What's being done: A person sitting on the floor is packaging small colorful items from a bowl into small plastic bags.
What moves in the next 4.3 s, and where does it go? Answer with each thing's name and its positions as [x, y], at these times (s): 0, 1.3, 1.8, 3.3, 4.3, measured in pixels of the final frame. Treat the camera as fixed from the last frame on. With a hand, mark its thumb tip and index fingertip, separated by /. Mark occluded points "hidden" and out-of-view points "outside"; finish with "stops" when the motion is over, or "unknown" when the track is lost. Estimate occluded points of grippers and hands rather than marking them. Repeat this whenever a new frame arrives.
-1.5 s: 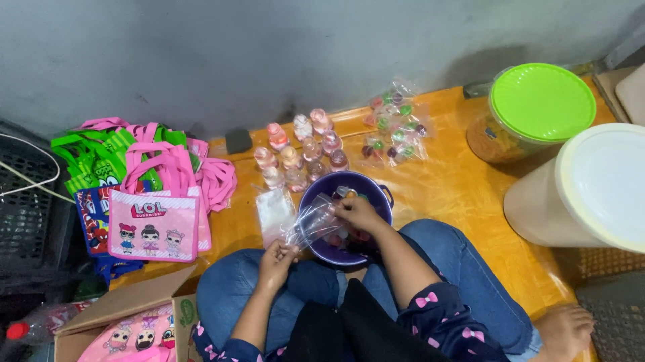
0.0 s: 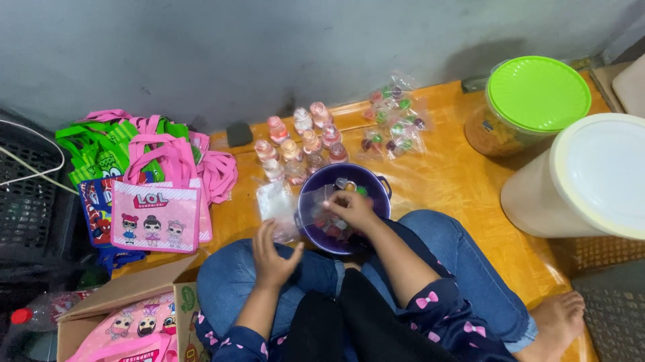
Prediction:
small clear plastic bag: [313, 208] [302, 233] [319, 218] [306, 218] [306, 268]
left hand: [301, 244]/[277, 222] [315, 244]/[297, 216] [310, 241]/[303, 233] [282, 228]/[282, 224] [292, 257]/[312, 237]
right hand: [325, 207]/[327, 207] [312, 233]/[308, 227] [338, 203]/[333, 196] [326, 207]/[323, 206] [319, 260]/[316, 260]

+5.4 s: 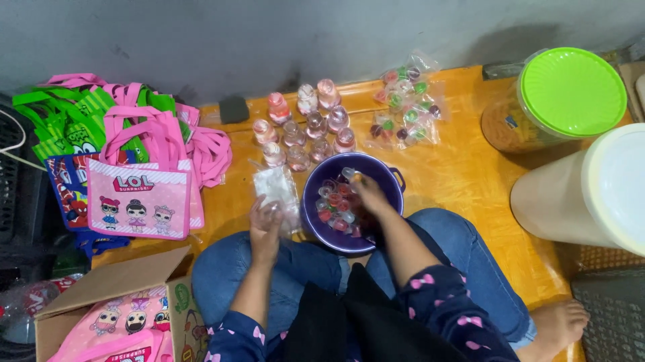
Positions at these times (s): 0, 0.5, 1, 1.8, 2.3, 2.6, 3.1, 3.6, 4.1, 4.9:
small clear plastic bag: [278, 215] [277, 218] [280, 217] [298, 222] [285, 223] [284, 224] [300, 224] [299, 228] stops
pink jelly cup: hidden hidden hidden hidden hidden hidden [314, 214] [302, 243] stops
left hand: [283, 214]/[262, 198] [289, 216]/[269, 199] [299, 219]/[273, 198] [318, 234]/[295, 207] [292, 216]/[275, 201] [279, 211]/[268, 196] [322, 239]/[302, 205] [309, 228]/[299, 204] [310, 230]/[300, 209] [313, 233]/[303, 207]
right hand: [352, 180]/[359, 174] [346, 201]/[354, 212] [332, 215]/[333, 213] [321, 203]/[318, 188] [342, 203]/[342, 199] [317, 230]/[315, 218] [307, 210]/[305, 202] [359, 190]/[354, 175] [342, 224]/[345, 204] [323, 198]/[318, 189]

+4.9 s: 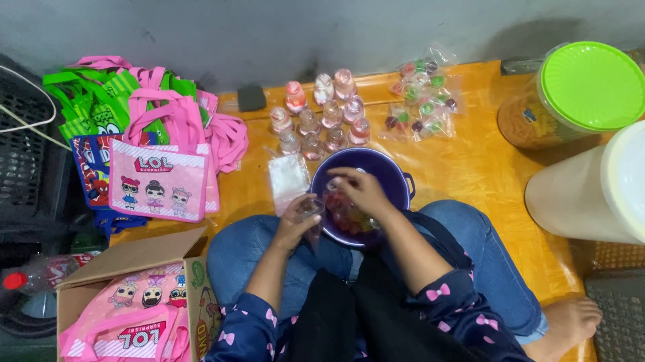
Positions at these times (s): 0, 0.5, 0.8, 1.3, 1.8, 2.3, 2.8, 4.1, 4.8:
small clear plastic bag: [311, 217] [305, 218] [308, 219] [313, 230] [328, 221] [327, 212] [326, 210] [326, 213] [326, 220]
yellow jelly cup: hidden hidden hidden hidden hidden [321, 228] [311, 212] [320, 218] [324, 218]
left hand: [323, 220]/[314, 194] [297, 205]/[297, 188] [313, 218]/[306, 193] [315, 226]/[313, 195] [330, 238]/[327, 220] [322, 216]/[317, 210] [329, 219]/[315, 201] [309, 202]/[310, 199] [328, 213]/[329, 211]
right hand: [334, 185]/[329, 176] [350, 224]/[350, 215] [325, 191]/[316, 181] [316, 232]/[309, 222] [339, 210]/[337, 205] [334, 233]/[334, 215] [335, 229]/[332, 208] [342, 204]/[344, 198] [331, 211]/[331, 209]

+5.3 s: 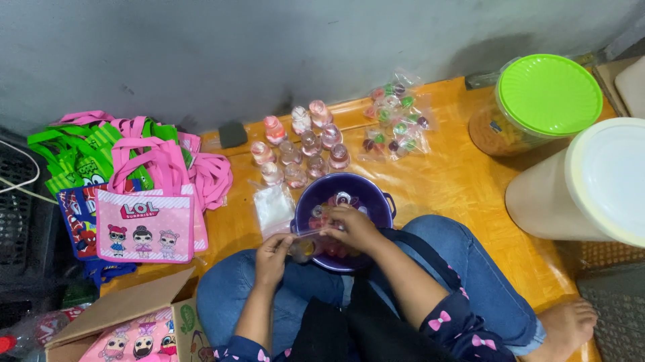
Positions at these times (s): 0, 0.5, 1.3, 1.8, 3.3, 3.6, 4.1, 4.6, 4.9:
small clear plastic bag: [307, 244] [393, 162] [382, 110] [382, 110] [382, 110] hidden hidden hidden hidden
small clear plastic bag: hidden hidden [271, 212] [263, 209] [309, 229] [294, 253] [316, 260] [303, 277] [284, 263]
left hand: [292, 238]/[297, 237] [273, 230]/[277, 224] [269, 232]/[264, 227] [268, 219]/[272, 226] [293, 239]/[287, 234] [258, 240]/[302, 240] [298, 283]/[319, 255] [305, 267]/[321, 256] [288, 243]/[291, 229]
right hand: [324, 233]/[330, 229] [417, 160]/[425, 156] [369, 193]/[366, 187] [342, 212]/[339, 201] [327, 218]/[323, 217] [319, 247]/[319, 245] [333, 239]/[330, 237] [316, 270]/[309, 267] [343, 213]/[337, 205]

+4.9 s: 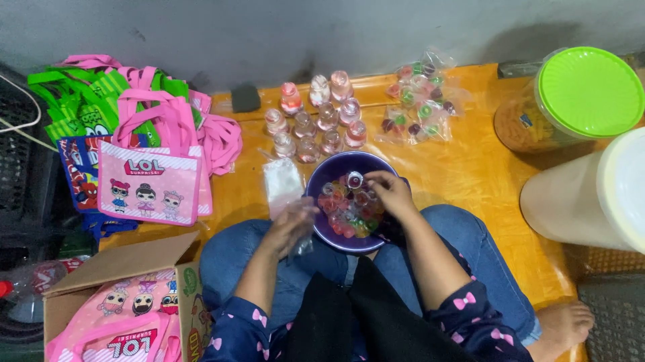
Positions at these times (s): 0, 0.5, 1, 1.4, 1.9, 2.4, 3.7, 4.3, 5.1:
small clear plastic bag: [300, 233] [298, 227] [295, 221] [297, 221] [307, 216] [313, 220] [311, 225] [307, 227] [305, 227]
left hand: [308, 213]/[311, 200] [300, 211]/[297, 195] [308, 216]/[296, 195] [313, 219]/[300, 197] [326, 228]/[307, 199] [330, 232]/[317, 204] [323, 228]/[317, 204] [316, 218]/[314, 198] [302, 210]/[308, 196]
right hand: [366, 189]/[360, 181] [343, 237]/[345, 225] [344, 237]/[337, 224] [351, 229]/[348, 213] [334, 221]/[332, 206] [318, 213]/[308, 206] [332, 201]/[321, 194] [347, 233]/[349, 234] [373, 219]/[375, 221]

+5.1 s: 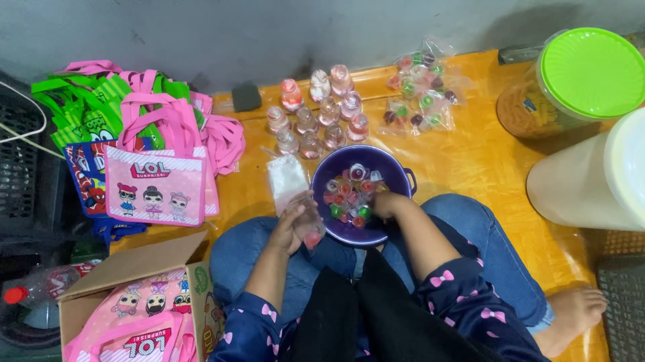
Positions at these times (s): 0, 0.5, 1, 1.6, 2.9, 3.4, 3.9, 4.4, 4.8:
small clear plastic bag: [307, 221] [308, 222] [314, 232] [317, 233] [324, 216] [324, 218] [326, 220] [326, 222] [329, 217]
left hand: [303, 205]/[309, 191] [312, 213]/[314, 193] [320, 238]/[322, 217] [329, 236]/[328, 209] [323, 214]/[321, 210] [318, 207]/[317, 205] [319, 211]/[318, 207] [320, 215]/[321, 212] [310, 209]/[313, 208]
right hand: [375, 211]/[378, 214] [355, 215]/[357, 207] [300, 215]/[301, 210] [333, 243]/[326, 227] [340, 210]/[340, 202] [340, 209]/[338, 203] [331, 213]/[330, 206] [328, 217]/[331, 214] [347, 208]/[348, 193]

